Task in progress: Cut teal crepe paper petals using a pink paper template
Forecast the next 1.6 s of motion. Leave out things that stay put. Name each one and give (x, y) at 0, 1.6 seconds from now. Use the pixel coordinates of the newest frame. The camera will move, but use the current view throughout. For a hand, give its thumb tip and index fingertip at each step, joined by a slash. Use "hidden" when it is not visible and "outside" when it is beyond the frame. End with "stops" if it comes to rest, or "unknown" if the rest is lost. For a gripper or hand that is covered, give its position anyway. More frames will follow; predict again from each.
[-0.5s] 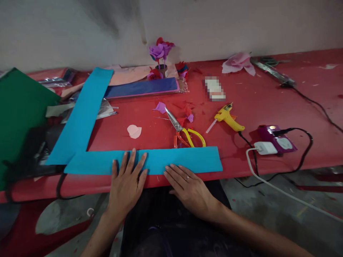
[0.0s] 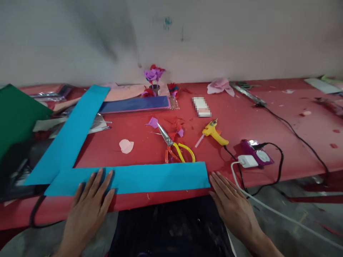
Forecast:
scissors with yellow and red handles: (172, 144) (200, 142)
left hand: (110, 195)/(111, 173) (162, 188)/(168, 171)
right hand: (214, 194)/(209, 180) (202, 153)/(202, 142)

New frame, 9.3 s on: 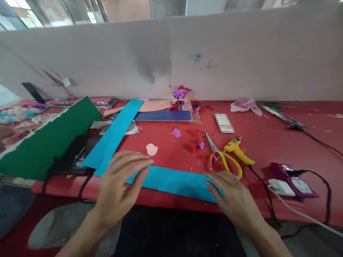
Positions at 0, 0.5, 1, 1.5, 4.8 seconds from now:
left hand: (148, 172)/(154, 167) (180, 191)/(188, 181) (184, 191)/(190, 178) (268, 187)/(272, 173) (226, 169)/(235, 172)
right hand: (211, 181)/(206, 176) (221, 170)/(218, 165) (260, 204)/(257, 201) (300, 203)/(318, 192) (252, 216)/(241, 208)

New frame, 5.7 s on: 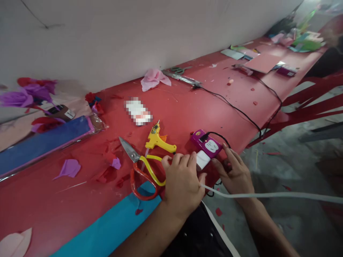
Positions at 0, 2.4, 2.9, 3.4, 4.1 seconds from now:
left hand: (203, 173)/(198, 154) outside unknown

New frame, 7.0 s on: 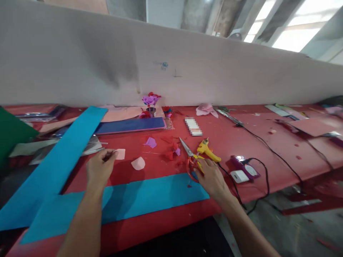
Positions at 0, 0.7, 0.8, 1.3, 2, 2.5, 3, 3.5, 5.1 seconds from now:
scissors with yellow and red handles: (193, 156) (192, 150) (190, 150) (188, 143) stops
small pink paper piece: (120, 154) (125, 157) (126, 157) (129, 158) (118, 154) (122, 154) (124, 155) (124, 154) (149, 166)
purple crepe paper petal: (151, 143) (151, 143) (151, 143) (151, 143) (151, 143) (151, 143) (150, 144) (166, 144) (189, 173)
bunch of red and purple paper scraps: (174, 152) (174, 152) (174, 152) (174, 152) (174, 152) (166, 138) (150, 138) (165, 138) hidden
left hand: (115, 153)/(114, 155) (122, 155)/(121, 155) (123, 155)/(123, 155) (127, 156)/(127, 156) (115, 151)/(115, 149) (120, 151)/(120, 150) (120, 151)/(122, 151) (121, 151)/(122, 150) (150, 168)/(155, 166)
right hand: (198, 168)/(194, 161) (196, 160)/(195, 151) (194, 159)/(192, 150) (194, 149)/(189, 144) (165, 126)/(163, 123) (166, 142)/(165, 134) (152, 142)/(152, 137) (167, 141)/(166, 140) (189, 165)/(186, 166)

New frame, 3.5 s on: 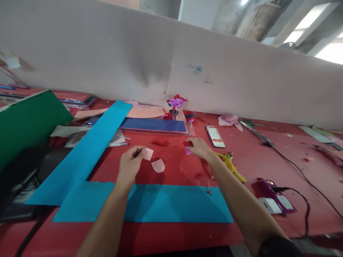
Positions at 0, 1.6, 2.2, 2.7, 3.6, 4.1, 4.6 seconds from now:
teal crepe paper strip: (146, 203) (146, 203) (146, 203) (146, 203) (162, 203) (184, 198) (177, 191)
small pink paper piece: (147, 153) (169, 171) hidden hidden (152, 158) stops
purple crepe paper petal: (188, 151) (215, 189) (223, 201) hidden hidden hidden hidden
left hand: (147, 150)/(147, 150) (172, 173)/(176, 173) (182, 195)/(182, 194) (186, 193)/(183, 193) (147, 158)/(147, 148) (91, 195)/(80, 189) (91, 189)/(85, 182)
right hand: (188, 147)/(187, 146) (215, 180)/(210, 180) (222, 196)/(213, 197) unknown

